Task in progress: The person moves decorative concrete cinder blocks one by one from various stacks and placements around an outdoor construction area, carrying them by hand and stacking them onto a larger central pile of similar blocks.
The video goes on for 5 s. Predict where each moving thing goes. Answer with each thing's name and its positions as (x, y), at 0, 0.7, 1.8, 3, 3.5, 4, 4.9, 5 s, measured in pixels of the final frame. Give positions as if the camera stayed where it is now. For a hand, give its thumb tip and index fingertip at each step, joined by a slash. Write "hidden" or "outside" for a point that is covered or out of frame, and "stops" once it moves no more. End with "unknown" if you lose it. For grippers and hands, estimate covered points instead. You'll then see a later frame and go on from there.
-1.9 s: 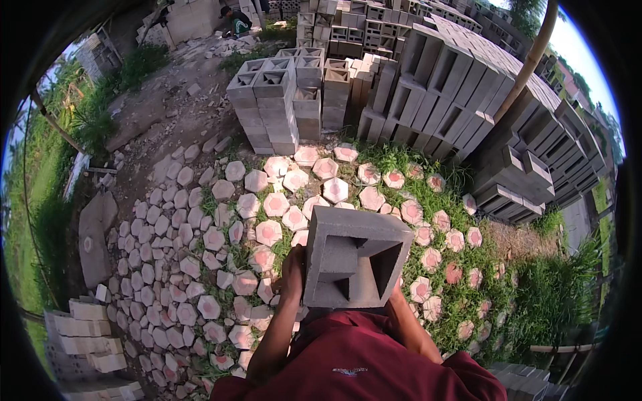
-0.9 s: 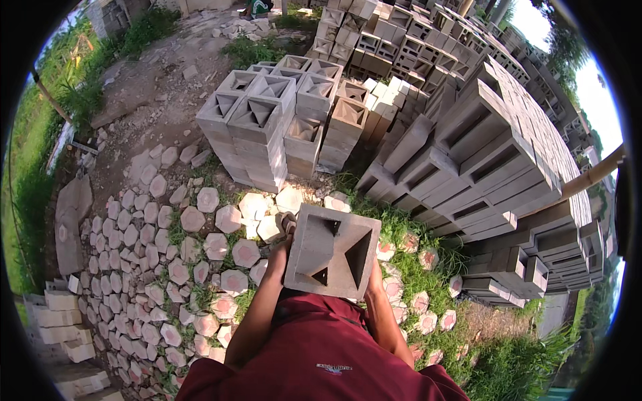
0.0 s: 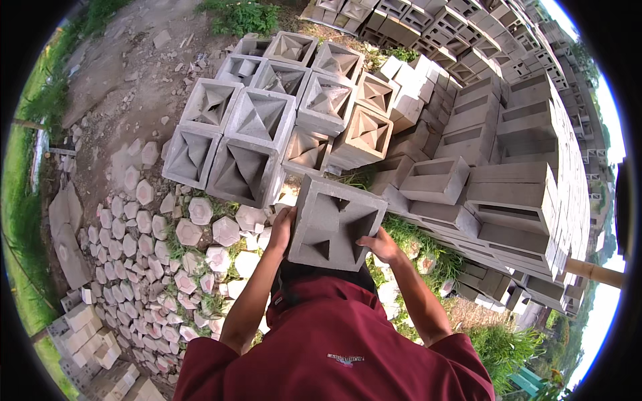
gray concrete block with triangular pattern: (336, 226) (318, 174) (312, 153) (306, 149) hidden hidden hidden hidden
left hand: (294, 208)/(302, 213) (284, 187)/(298, 182) (286, 172)/(293, 166) (271, 249)/(274, 237) (295, 331)/(289, 320) (321, 362)/(316, 357) outside outside
right hand: (358, 241)/(358, 228) (339, 190)/(340, 190) (326, 159)/(328, 162) (308, 181)/(308, 180) (256, 290)/(254, 287) (278, 343)/(275, 340) (249, 396)/(250, 392) (249, 396)/(250, 393)

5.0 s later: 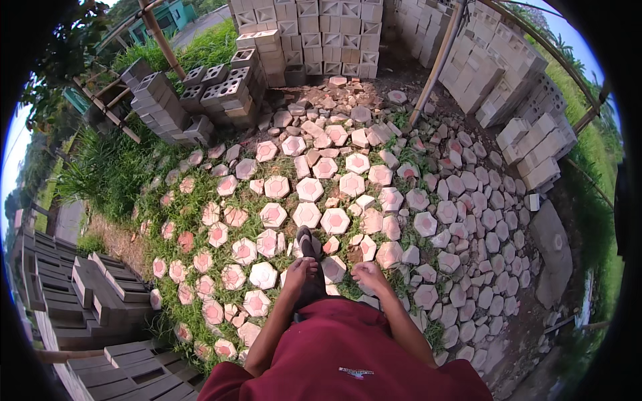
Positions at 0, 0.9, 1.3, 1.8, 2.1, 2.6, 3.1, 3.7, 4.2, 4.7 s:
gray concrete block with rectangular recesses: (295, 72) (295, 72) (295, 72) (295, 72) (295, 72) (295, 72) (295, 72) (293, 76) (291, 58) (292, 65)
left hand: (308, 257)/(313, 258) (277, 136)/(283, 140) (283, 85)/(288, 88) (292, 68)/(296, 70) (288, 70)/(291, 72) (281, 59)/(285, 61) (286, 75)/(288, 76) (291, 77)/(294, 78) (296, 82)/(300, 83) (299, 76)/(298, 73)
right hand: (354, 267)/(353, 266) (324, 128)/(323, 134) (322, 81)/(323, 85) (317, 69)/(318, 72) (310, 67)/(311, 68) (295, 51)/(297, 53) (294, 66)/(294, 66) (292, 77)/(293, 76) (295, 53)/(294, 54) (294, 43)/(290, 48)

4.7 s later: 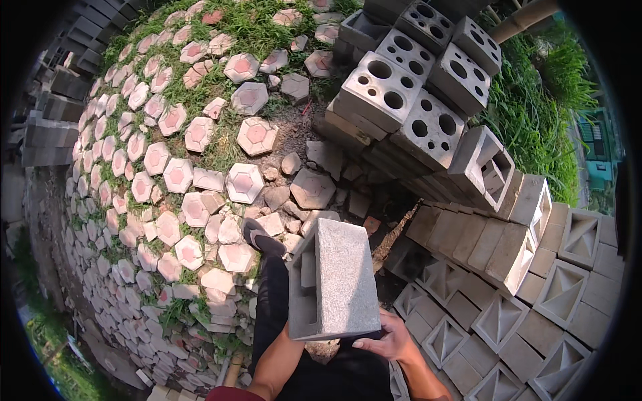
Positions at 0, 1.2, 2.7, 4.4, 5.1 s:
gray concrete block with rectangular recesses: (334, 281) (85, 232) (28, 128) hidden (44, 102)
left hand: (308, 274)/(332, 278) (65, 240)/(75, 230) (22, 150)/(26, 138) (30, 114)/(34, 106) (39, 116)/(44, 109)
right hand: (357, 348)/(357, 322) (79, 179)/(97, 203) unknown

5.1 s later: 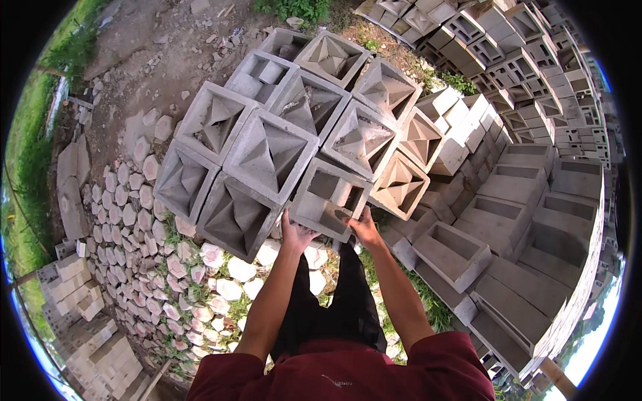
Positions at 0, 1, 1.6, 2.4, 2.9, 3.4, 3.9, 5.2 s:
gray concrete block with rectangular recesses: (330, 199) (331, 192) (326, 187) (326, 187) hidden hidden hidden hidden
left hand: (288, 209)/(307, 207) (289, 208)/(301, 206) (265, 284)/(279, 269) (269, 376)/(266, 364) (271, 397)/(267, 387) outside outside outside
right hand: (346, 220)/(355, 205) (342, 211)/(351, 203) (345, 259)/(347, 250) (267, 343)/(265, 337) (241, 372)/(243, 366) (229, 392)/(230, 388) (220, 400)/(221, 396) outside

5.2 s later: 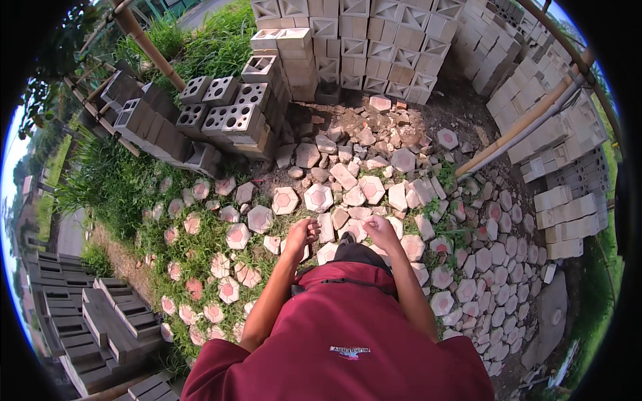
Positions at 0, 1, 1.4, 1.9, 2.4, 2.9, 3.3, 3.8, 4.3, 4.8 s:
gray concrete block with diamond opening: (327, 93) (327, 93) (327, 93) (327, 93) (329, 93) (331, 81) (338, 103) (345, 128) (364, 176) (342, 249)
left hand: (310, 218)/(318, 220) (310, 107)/(315, 111) (317, 90)/(321, 94) (317, 98)/(320, 99) (331, 105)/(335, 106) (331, 113)/(337, 112) (334, 119)/(337, 114) (353, 158)/(347, 150) (392, 200)/(375, 196) (380, 267)/(360, 264)
right hand: (366, 222)/(366, 221) (340, 91)/(342, 92) (332, 73)/(333, 74) (330, 96)/(328, 93) (327, 99)/(331, 99) (336, 74)/(337, 76) (322, 84)/(328, 94) (308, 109)/(321, 123) (315, 174)/(335, 181) (288, 264)/(311, 262)

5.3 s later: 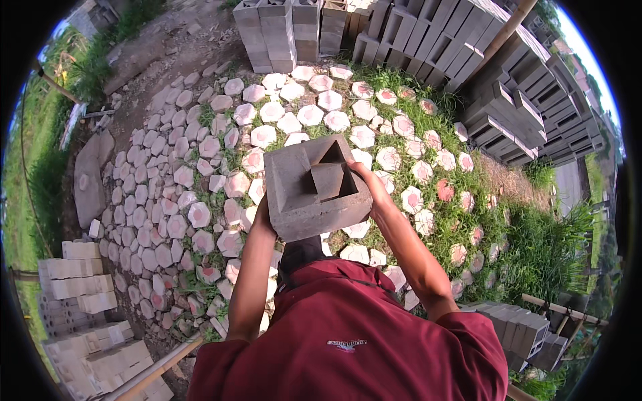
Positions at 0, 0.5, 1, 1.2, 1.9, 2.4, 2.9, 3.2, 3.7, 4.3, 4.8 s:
gray concrete block with diamond opening: (317, 186) (305, 87) (308, 53) (313, 37) (314, 7) outside outside outside outside outside (306, 3)
left hand: (274, 179)/(294, 178) (271, 84)/(289, 88) (276, 53)/(291, 59) (283, 39)/(295, 44) (296, 4)/(305, 11) outside outside outside outside (295, 8)/(297, 9) (293, 11)/(298, 15)
right hand: (354, 162)/(341, 170) (346, 85)/(337, 92) (340, 46)/(340, 60) (343, 34)/(340, 47) (332, 18)/(333, 17) (320, 0)/(321, 2) outside outside (326, 1)/(326, 3) (317, 4)/(319, 5) (316, 5)/(318, 7)

